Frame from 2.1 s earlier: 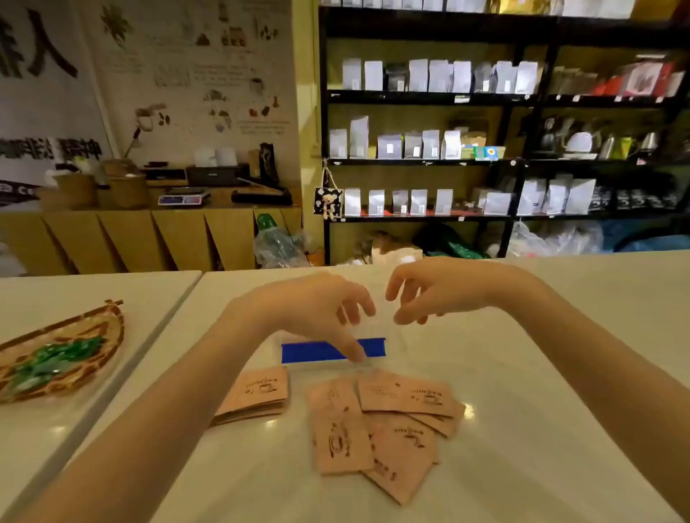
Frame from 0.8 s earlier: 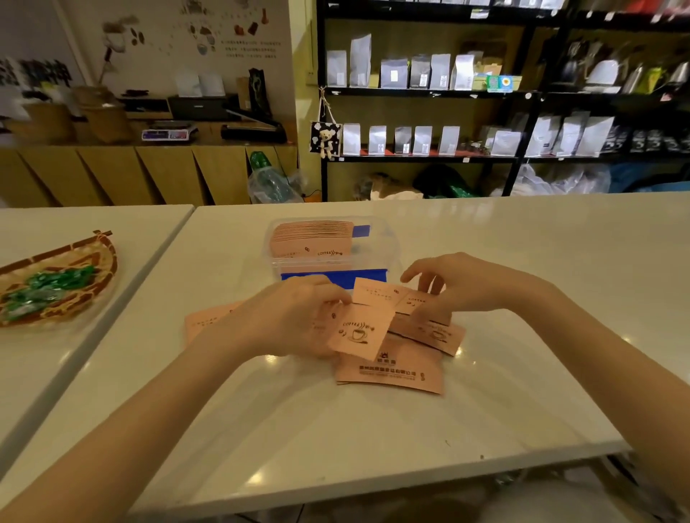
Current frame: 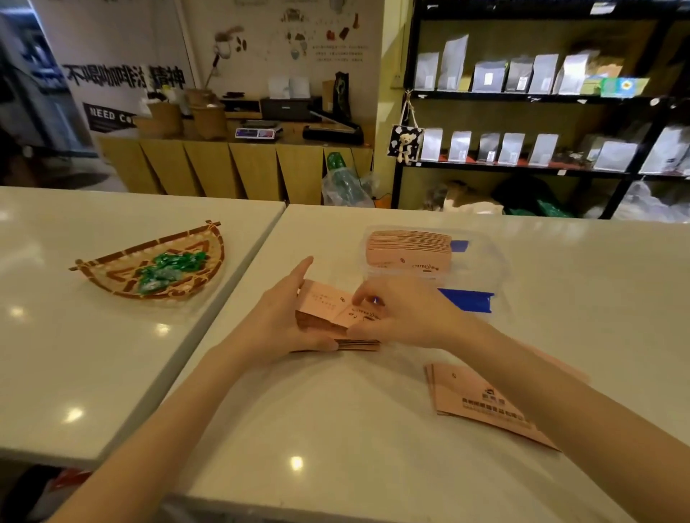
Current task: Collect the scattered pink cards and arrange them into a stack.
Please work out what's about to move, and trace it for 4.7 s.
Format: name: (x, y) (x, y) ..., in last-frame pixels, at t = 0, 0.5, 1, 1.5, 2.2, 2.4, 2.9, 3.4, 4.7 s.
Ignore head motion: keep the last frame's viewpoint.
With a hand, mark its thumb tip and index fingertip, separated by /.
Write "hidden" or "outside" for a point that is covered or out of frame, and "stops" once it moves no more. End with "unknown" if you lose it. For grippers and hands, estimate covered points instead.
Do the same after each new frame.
pink printed card: (340, 307) (351, 321) (345, 322) (345, 322) hidden hidden hidden hidden hidden
pink printed card: (487, 401) (487, 401) (487, 401) (490, 396) (331, 315) (300, 320) hidden hidden hidden
pink printed card: (550, 363) (550, 363) (550, 363) (525, 358) (386, 297) (349, 310) (338, 317) (343, 317) hidden
pink printed card: hidden hidden hidden hidden (486, 395) (486, 395) (486, 395) (486, 395) (350, 303)
left hand: (340, 346)/(317, 255) (361, 346)/(356, 291) (502, 408)/(507, 349) (489, 417)/(492, 356) (326, 336)/(319, 273) (320, 337)/(312, 274) (334, 340)/(335, 284) (462, 405)/(469, 350) (343, 322)/(345, 264)
right hand: (343, 327)/(344, 296) (356, 333)/(349, 302) (501, 337)/(494, 304) (511, 371)/(523, 349) (380, 310)/(382, 283) (345, 320)/(340, 294) (341, 329)/(333, 302) (458, 368)/(446, 316) (364, 321)/(355, 285)

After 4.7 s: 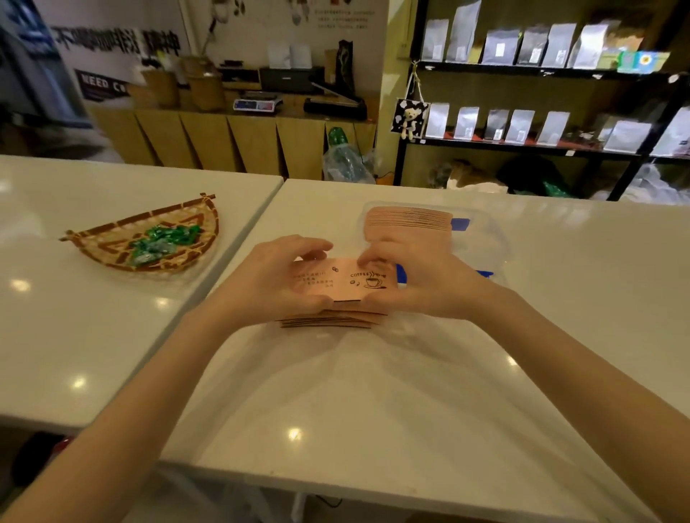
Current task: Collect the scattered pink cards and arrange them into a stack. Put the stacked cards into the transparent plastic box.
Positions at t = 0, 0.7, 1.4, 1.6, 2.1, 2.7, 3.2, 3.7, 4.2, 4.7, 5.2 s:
stack of pink cards: (336, 315) (336, 315) (329, 303) (331, 300) (330, 299) (332, 303) (329, 309) (388, 295) (454, 317) (453, 308) (452, 308)
pink printed card: (344, 279) (329, 294) hidden hidden hidden hidden hidden hidden hidden hidden hidden
left hand: (336, 297)/(340, 238) (285, 266)/(264, 270) (310, 294)/(270, 311) (311, 293)/(269, 309) (308, 298)/(272, 321) (315, 306)/(294, 314) (311, 312)/(288, 308) (367, 313)/(337, 274) (424, 331)/(413, 292) (421, 325)/(418, 281) (413, 314)/(409, 279)
right hand: (357, 296)/(350, 261) (380, 271)/(387, 275) (368, 296)/(370, 310) (368, 296)/(366, 309) (350, 293)/(356, 310) (355, 296)/(360, 299) (361, 314)/(363, 303) (424, 310)/(427, 268) (478, 335)/(485, 293) (468, 329)/(467, 280) (470, 329)/(468, 284)

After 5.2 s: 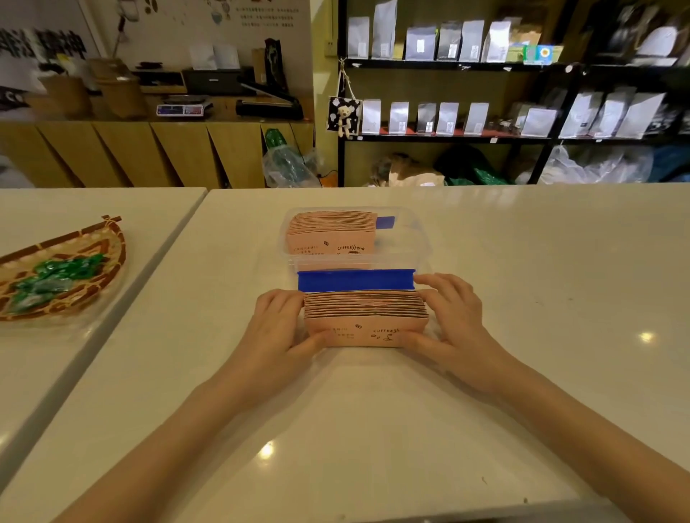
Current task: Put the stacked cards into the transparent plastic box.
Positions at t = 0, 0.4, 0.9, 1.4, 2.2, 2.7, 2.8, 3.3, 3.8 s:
stack of pink cards: (364, 318) (364, 319) (354, 231) (339, 233) (335, 246) stops
left hand: (338, 325)/(333, 288) (332, 325)/(334, 289) (309, 225)/(309, 204) (306, 235)/(302, 230) (312, 250)/(304, 228) (310, 250)/(297, 231) (311, 249)/(302, 228) (314, 250)/(308, 225) (311, 253)/(303, 229)
right hand: (392, 333)/(390, 285) (400, 339)/(392, 295) (389, 236)/(386, 215) (370, 239)/(365, 224) (361, 251)/(372, 251) (371, 255)/(372, 243) stops

